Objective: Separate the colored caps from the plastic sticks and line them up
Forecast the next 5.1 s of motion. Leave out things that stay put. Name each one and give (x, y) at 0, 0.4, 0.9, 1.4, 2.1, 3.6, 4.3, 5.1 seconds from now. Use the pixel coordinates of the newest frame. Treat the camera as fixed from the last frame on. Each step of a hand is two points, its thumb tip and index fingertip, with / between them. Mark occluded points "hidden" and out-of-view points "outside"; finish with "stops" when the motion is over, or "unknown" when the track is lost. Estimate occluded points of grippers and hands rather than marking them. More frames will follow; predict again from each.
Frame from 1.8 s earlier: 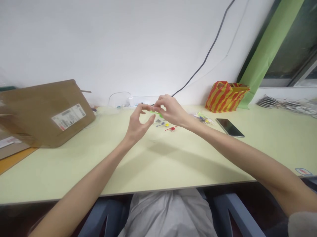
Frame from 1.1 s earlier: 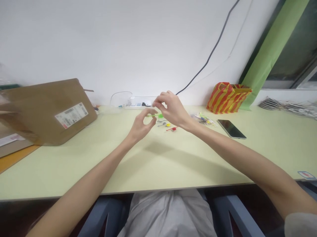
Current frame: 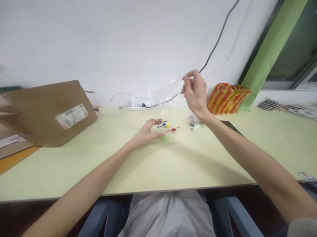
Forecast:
clear plastic bag: (166, 97) (160, 117) (155, 119) (150, 116) (128, 122) (125, 127) stops
green plastic stick: (156, 131) (157, 136) (157, 136) (157, 136) (157, 136) (163, 133) (166, 142) (162, 137)
left hand: (164, 135)/(163, 121) (161, 124)/(162, 125) (155, 119)/(154, 121) (148, 115)/(146, 113) (140, 127)/(135, 129) (165, 139)/(166, 137) (167, 142)/(169, 145) (162, 138)/(156, 141)
right hand: (185, 76)/(182, 80) (176, 116)/(184, 106) (166, 134)/(173, 116) (170, 133)/(175, 113) (172, 135)/(164, 134) (166, 136)/(166, 136) (163, 136)/(168, 139) (165, 134)/(164, 134)

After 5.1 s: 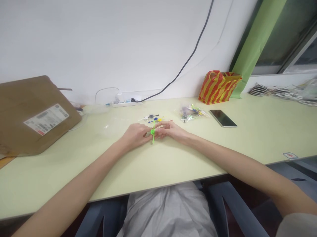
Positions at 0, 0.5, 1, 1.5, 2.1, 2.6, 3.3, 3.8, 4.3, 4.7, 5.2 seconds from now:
green plastic stick: (153, 134) (158, 139) (160, 135) (160, 133) (161, 135) (158, 133) (160, 136) (160, 136) hidden hidden hidden
left hand: (154, 135)/(147, 138) (153, 135)/(151, 138) (154, 135)/(156, 135) (154, 134)/(156, 135) (153, 136)/(149, 140) (158, 133)/(159, 133) (159, 137)/(159, 138) (160, 138)/(158, 138) (153, 133)/(150, 134) (158, 135)/(158, 133) (150, 132)/(152, 131)
right hand: (155, 131)/(154, 130) (152, 133)/(159, 133) (157, 132)/(160, 132) (158, 131)/(159, 130) (158, 132)/(159, 132) (157, 131)/(159, 130) (159, 135)/(158, 133) (157, 134)/(157, 132) (166, 131)/(161, 130) (166, 133)/(159, 131) (164, 134)/(157, 134)

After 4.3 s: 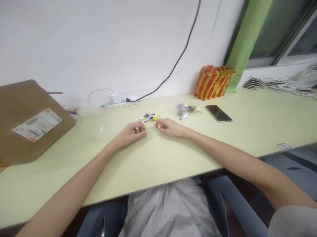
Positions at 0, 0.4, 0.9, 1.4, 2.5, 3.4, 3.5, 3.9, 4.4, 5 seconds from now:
green cap: (152, 132) (153, 132) (145, 131) (148, 133) stops
green plastic stick: hidden hidden hidden (149, 143) (158, 143) stops
red cap: hidden (162, 122) (162, 122) (162, 122) (160, 124) (154, 127) (153, 126) (145, 129) (147, 135) (148, 131)
red plastic stick: (165, 120) (165, 120) (165, 120) (165, 120) (157, 124) (149, 127) (147, 126) (145, 127) (148, 133) (160, 125)
left hand: (148, 133)/(145, 134) (153, 135)/(154, 132) (146, 132)/(148, 131) (148, 136)/(149, 133) (152, 134)/(155, 132) (143, 136)/(148, 134) (145, 137)/(151, 134) (150, 136)/(149, 135) (151, 139)/(152, 142) (148, 132)/(153, 132)
right hand: (162, 130)/(157, 129) (162, 132)/(155, 131) (160, 133)/(153, 133) (155, 142)/(146, 144) (161, 126)/(158, 126) (154, 129)/(154, 129) (151, 129)/(153, 130) (144, 132)/(150, 132) (146, 135)/(153, 136) (158, 124)/(159, 116)

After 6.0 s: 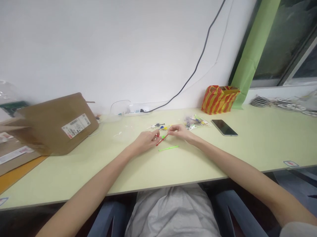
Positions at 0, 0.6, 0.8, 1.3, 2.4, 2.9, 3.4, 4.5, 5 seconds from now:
red cap: (158, 135) (159, 138) (159, 139) (159, 139) (160, 139) (163, 132) (162, 138) (171, 134) (171, 134)
red plastic stick: (162, 140) (168, 149) stops
left hand: (160, 137)/(158, 138) (161, 142)/(159, 143) (161, 142)/(158, 143) (161, 143)/(157, 144) (167, 147)/(159, 142) (163, 137)/(163, 132) (162, 139)/(156, 143) (161, 139)/(167, 136) (162, 140)/(170, 137)
right hand: (167, 133)/(169, 135) (167, 146)/(168, 147) (167, 145)/(167, 147) (163, 146)/(167, 147) (162, 142)/(164, 144) (163, 135)/(165, 134) (163, 140)/(163, 140) (173, 126)/(171, 122) (171, 129)/(166, 128)

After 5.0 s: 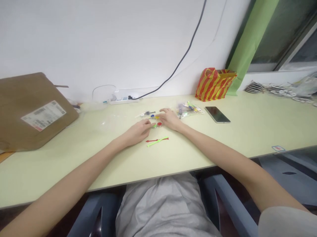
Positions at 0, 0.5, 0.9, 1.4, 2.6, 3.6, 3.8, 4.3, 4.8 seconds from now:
yellow cap: (157, 117) (161, 112) (151, 120) (149, 119) (149, 127) (150, 131) (154, 125) (168, 119) (166, 122)
yellow plastic stick: (156, 118) (161, 113) (152, 121) (155, 125) (155, 140) stops
left hand: (150, 131)/(159, 127) (152, 126)/(155, 116) (154, 127)/(151, 128) (150, 124)/(148, 128) (153, 130)/(147, 129) (157, 136)/(146, 133) (158, 134)/(154, 125) (154, 132)/(158, 129) (158, 134)/(163, 125)
right hand: (161, 118)/(156, 117) (160, 113)/(161, 114) (150, 125)/(153, 126) (149, 123)/(153, 126) (157, 127)/(157, 130) (149, 133)/(152, 130) (154, 127)/(156, 124) (170, 120)/(168, 120) (167, 121)/(164, 122)

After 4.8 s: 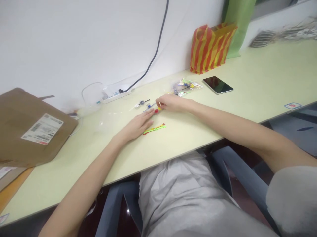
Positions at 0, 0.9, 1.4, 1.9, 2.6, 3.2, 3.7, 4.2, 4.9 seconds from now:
yellow cap: (159, 109) (160, 109) (158, 109) (157, 109) (154, 114) (154, 114) (154, 114) (154, 114) hidden
left hand: (154, 122)/(158, 112) (152, 121)/(156, 111) (150, 120)/(155, 113) (150, 123)/(156, 114) (151, 125)/(155, 114) (151, 124)/(155, 114) (153, 124)/(157, 113) (143, 116)/(146, 107) (143, 115)/(145, 106)
right hand: (162, 107)/(160, 109) (162, 108)/(162, 111) (157, 111)/(157, 113) (157, 113)/(158, 113) (155, 113)/(154, 110) (157, 108)/(158, 112) (154, 103)/(152, 105) (153, 105)/(154, 109) (150, 107)/(151, 112)

